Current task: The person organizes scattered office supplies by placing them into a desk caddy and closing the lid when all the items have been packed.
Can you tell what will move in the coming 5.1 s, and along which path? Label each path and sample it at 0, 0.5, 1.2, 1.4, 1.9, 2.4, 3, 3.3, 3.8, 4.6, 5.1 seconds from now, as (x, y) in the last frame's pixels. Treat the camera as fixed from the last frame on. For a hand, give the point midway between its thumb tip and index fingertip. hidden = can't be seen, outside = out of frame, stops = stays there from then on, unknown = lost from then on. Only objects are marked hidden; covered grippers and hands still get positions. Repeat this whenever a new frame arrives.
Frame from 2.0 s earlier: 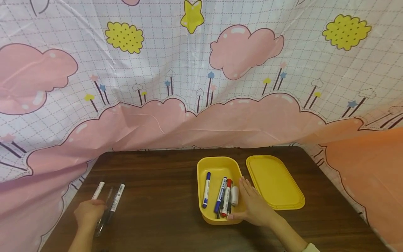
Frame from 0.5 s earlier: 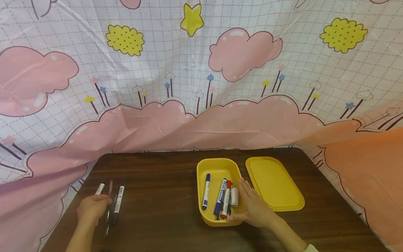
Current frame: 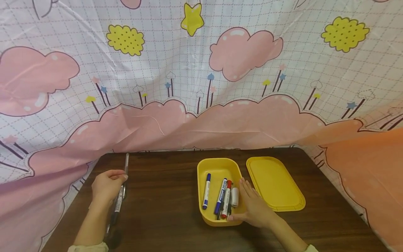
clear pen with black cap: (125, 176) (150, 152) (176, 149) (188, 155) (206, 174) (219, 184) (226, 195) (229, 197) stops
left hand: (130, 174) (154, 149) (181, 147) (192, 154) (209, 170) (221, 183) (226, 193) (226, 193) (227, 193) (225, 182) (215, 161)

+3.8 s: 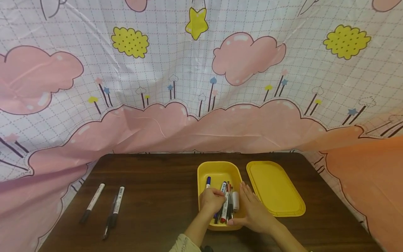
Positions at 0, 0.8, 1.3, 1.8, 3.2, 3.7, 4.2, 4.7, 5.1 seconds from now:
left hand: (227, 197) (225, 186) (216, 164) (194, 162) (129, 181) (123, 191) (125, 198) (124, 203) (121, 208)

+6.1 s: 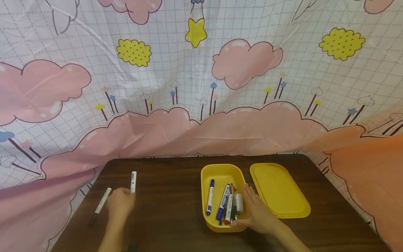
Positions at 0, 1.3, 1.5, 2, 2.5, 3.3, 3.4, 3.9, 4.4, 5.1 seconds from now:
white labeled marker with black cap: (132, 192) (159, 167) (166, 166) (185, 170) (204, 180) (223, 193) (225, 194) (228, 204) stops
left hand: (135, 192) (162, 168) (170, 167) (188, 171) (206, 180) (227, 194) (227, 196) (230, 201) (230, 199) (226, 190)

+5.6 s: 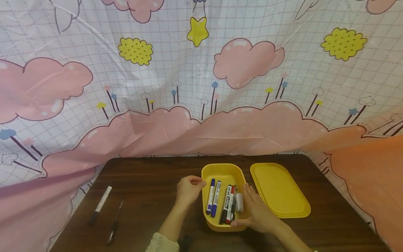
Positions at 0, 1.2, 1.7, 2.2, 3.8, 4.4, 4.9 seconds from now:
clear pen with black grip: (116, 223) (116, 223) (116, 223) (116, 223) (121, 219) (150, 190) (175, 172)
left hand: (207, 180) (137, 180) (118, 193) (117, 208) (126, 215) (153, 187) (177, 169)

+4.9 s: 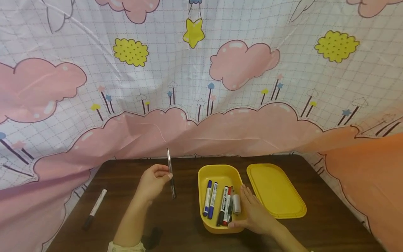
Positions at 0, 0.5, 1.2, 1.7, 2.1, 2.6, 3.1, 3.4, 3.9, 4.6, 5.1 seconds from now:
clear pen with black grip: (171, 174) (189, 174) (209, 184) (218, 190) (223, 196) (225, 201) (228, 205) stops
left hand: (174, 171) (192, 171) (211, 181) (220, 189) (224, 194) (225, 198) (226, 198) (227, 197) (226, 195) (224, 183) (214, 166)

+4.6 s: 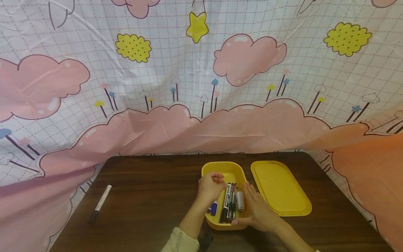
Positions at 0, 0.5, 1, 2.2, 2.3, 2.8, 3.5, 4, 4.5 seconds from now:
left hand: (228, 180) (218, 164) (203, 150) (116, 160) (113, 166) (104, 184) (105, 200) (106, 205) (108, 204)

